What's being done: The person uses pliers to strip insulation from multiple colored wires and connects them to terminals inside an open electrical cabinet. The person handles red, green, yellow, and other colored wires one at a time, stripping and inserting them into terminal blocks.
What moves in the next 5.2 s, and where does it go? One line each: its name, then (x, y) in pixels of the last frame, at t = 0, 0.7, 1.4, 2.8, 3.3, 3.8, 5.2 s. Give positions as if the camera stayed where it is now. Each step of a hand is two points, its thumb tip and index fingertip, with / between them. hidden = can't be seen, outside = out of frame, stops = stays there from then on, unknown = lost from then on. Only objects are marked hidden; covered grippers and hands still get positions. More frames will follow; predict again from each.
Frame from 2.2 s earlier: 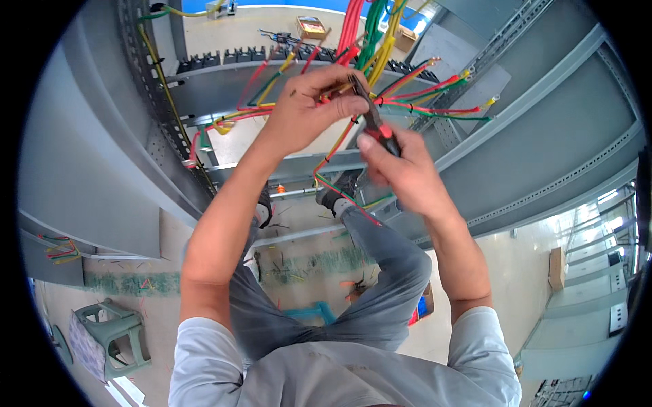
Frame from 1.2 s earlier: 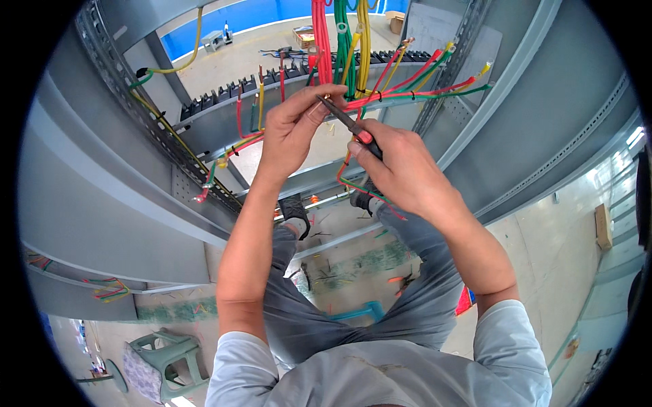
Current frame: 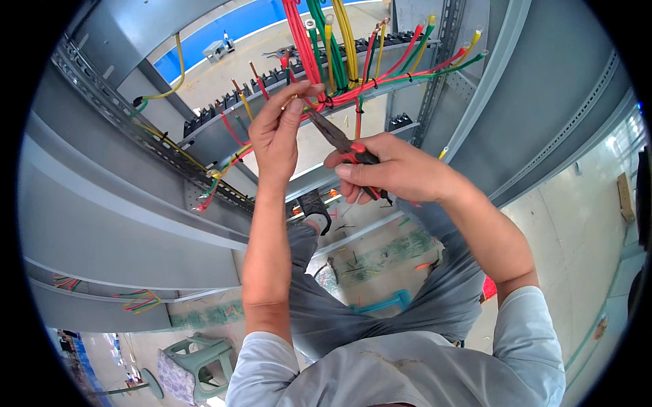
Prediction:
red and black needle-nose pliers: (349, 150) (327, 145) (344, 138) (357, 106) (355, 63) (356, 58) (358, 91)
thin yellow wire: (308, 103) (291, 115) (290, 92) (303, 87) hidden hidden hidden
left hand: (300, 101)/(307, 81) (299, 111)/(310, 95) (296, 94)/(304, 77) (311, 91)/(311, 62) (328, 65)/(329, 47) (329, 57)/(327, 41) (322, 72)/(324, 55)
right hand: (340, 169)/(334, 172) (315, 164)/(329, 186) (333, 158)/(327, 163) (379, 125)/(368, 85) (379, 74)/(370, 28) (386, 72)/(377, 35) (366, 118)/(368, 111)

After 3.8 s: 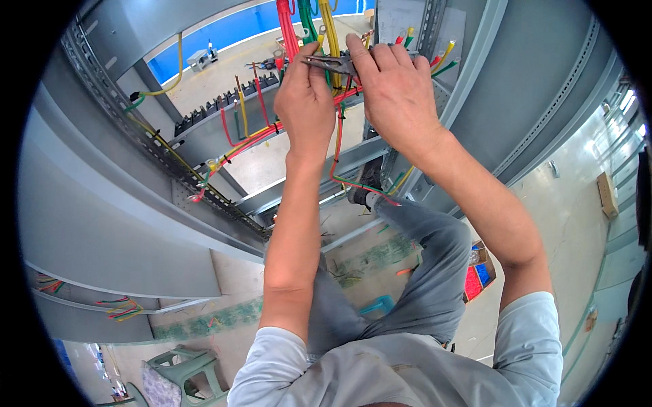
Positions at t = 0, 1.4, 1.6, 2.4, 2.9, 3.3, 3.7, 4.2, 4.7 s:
red and black needle-nose pliers: (340, 65) (341, 95) (321, 112) (366, 162) (356, 128) (320, 76) (315, 71) (328, 89) (342, 111)
thin yellow wire: hidden hidden (283, 88) (274, 72) (279, 63) (281, 65) (283, 67) (285, 69) (278, 69)
left hand: (316, 64)/(314, 50) (309, 77)/(311, 62) (293, 87)/(297, 70) (285, 71)/(290, 59) (289, 66)/(288, 49) (295, 68)/(296, 52) (296, 67)/(299, 52) (295, 73)/(293, 60) (287, 72)/(292, 59)
right hand: (367, 78)/(359, 45) (348, 118)/(350, 113) (325, 150)/(323, 143) (366, 184)/(341, 168) (358, 141)/(369, 139) (348, 92)/(353, 87) (347, 88)/(350, 82) (342, 110)/(343, 120) (331, 128)/(335, 139)

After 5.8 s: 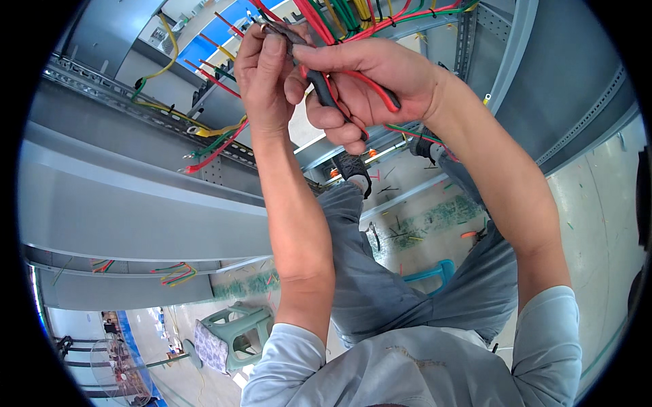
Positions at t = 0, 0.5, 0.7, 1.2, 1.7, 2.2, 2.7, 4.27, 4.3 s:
red and black needle-nose pliers: (318, 63) (330, 45) (322, 33) (319, 34) (369, 60) (341, 58) (323, 66) (369, 124) (393, 145)
thin yellow wire: (265, 31) (272, 29) (286, 40) (278, 26) (290, 43) (289, 44) (269, 31) (288, 40) (288, 40)
left hand: (264, 39)/(287, 30) (270, 34)/(286, 25) (268, 37)/(290, 27) (278, 30)/(294, 6) (265, 27)/(281, 17) (260, 30)/(274, 20) (259, 41)/(278, 24) (252, 32)/(273, 21) (254, 31)/(274, 17)
right hand: (303, 47)/(302, 105) (310, 64)/(341, 83) (325, 55)/(351, 49) (320, 68)/(341, 68) (354, 78)/(363, 95) (317, 71)/(342, 96) (300, 52)/(299, 109) (371, 150)/(348, 156) (382, 162)/(361, 163)

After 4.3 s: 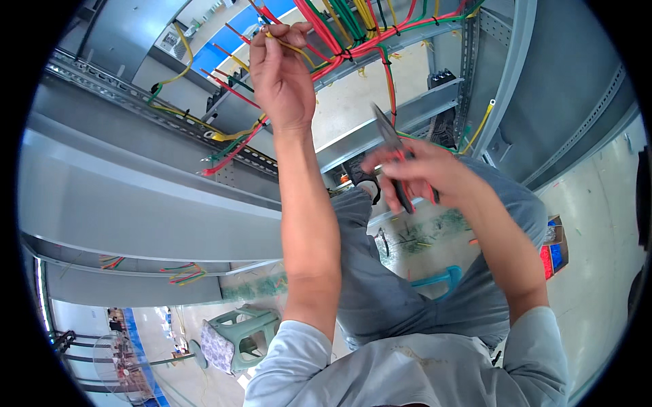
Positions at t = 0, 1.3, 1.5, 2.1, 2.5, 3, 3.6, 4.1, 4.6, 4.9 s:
red and black needle-nose pliers: (397, 151) (351, 73) (331, 55) (325, 30) (331, 15) (474, 196) (485, 227) (474, 233) (466, 236) (451, 234)
thin yellow wire: (296, 51) (298, 54) (297, 58) (275, 34) (287, 50) (297, 50) (299, 34) (291, 43) (269, 42) (269, 42)
thin green wire: hidden hidden hidden hidden hidden hidden hidden hidden (291, 45) (277, 41)
left hand: (264, 42)/(282, 29) (273, 36)/(290, 21) (274, 35)/(290, 25) (287, 30)/(310, 27) (288, 31)/(298, 17) (293, 46)/(285, 28) (299, 46)/(293, 38) (294, 49)/(277, 34) (288, 42)/(281, 31) (287, 44)/(280, 42)
right hand: (386, 167)/(367, 168) (340, 97)/(360, 113) (319, 80)/(340, 93) (322, 58)/(353, 72) (336, 39)/(370, 43) (469, 206)/(460, 204) (482, 230)/(473, 229) (470, 235)/(465, 236) (460, 240)/(456, 242) (447, 242)/(442, 237)

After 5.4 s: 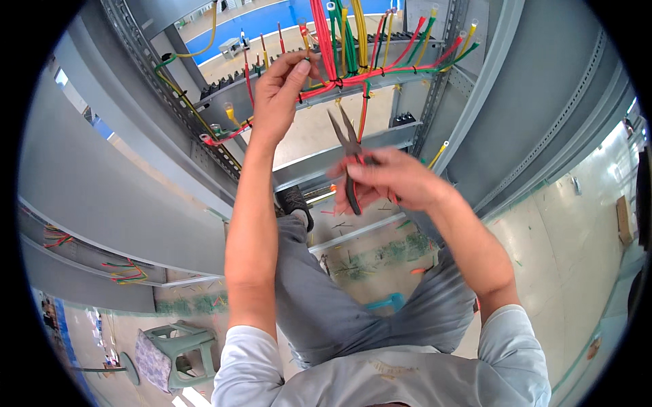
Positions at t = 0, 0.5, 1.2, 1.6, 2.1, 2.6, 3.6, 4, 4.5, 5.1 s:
red and black needle-nose pliers: (354, 158) (344, 97) (349, 93) (370, 84) (349, 94) (342, 93) (335, 112) (336, 114) (333, 115) (344, 101)
thin green wire: (310, 67) (312, 65) (322, 69) (320, 71) (318, 73) (315, 78) (299, 85) (307, 86) (302, 88) (317, 81)
left hand: (307, 64)/(316, 56) (312, 69)/(324, 58) (327, 78)/(335, 65) (331, 68)/(339, 52) (318, 74)/(330, 60) (316, 79)/(326, 66) (311, 87)/(320, 71) (309, 90)/(318, 74) (306, 95)/(315, 74) (326, 91)/(325, 73)
right hand: (351, 166)/(335, 176) (341, 98)/(326, 122) (343, 104)/(350, 125) (359, 97)/(371, 93) (348, 108)/(358, 102) (351, 110)/(360, 99) (322, 138)/(335, 147) (334, 129)/(341, 126) (326, 130)/(329, 145) (356, 115)/(360, 104)

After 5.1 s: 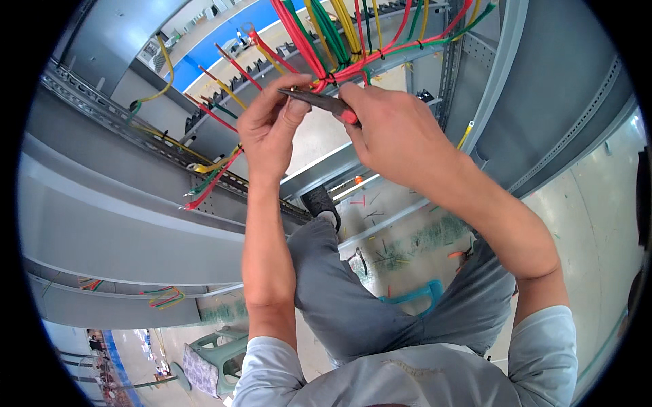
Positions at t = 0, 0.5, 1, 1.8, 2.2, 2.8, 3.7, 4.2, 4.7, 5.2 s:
red and black needle-nose pliers: (334, 107) (333, 119) (334, 123) (381, 169) (408, 189) (320, 34) (309, 73) (300, 101) (336, 75) (320, 64)
thin green wire: (293, 92) (291, 98) (290, 104) (285, 73) (284, 64) (289, 40) (270, 55) (273, 59) (282, 88) (291, 90)
left hand: (306, 102)/(302, 78) (299, 111)/(303, 79) (300, 102)/(305, 80) (278, 68)/(279, 43) (276, 51)/(276, 27) (293, 42)/(285, 14) (271, 62)/(272, 39) (271, 72)/(271, 53) (268, 57)/(276, 39) (273, 52)/(277, 35)
right hand: (352, 121)/(355, 106) (340, 133)/(349, 122) (336, 144)/(346, 136) (376, 207)/(357, 184) (406, 209)/(410, 207) (367, 50)/(352, 9) (307, 117)/(324, 116) (297, 110)/(304, 136) (341, 101)/(359, 94) (337, 81)/(355, 70)

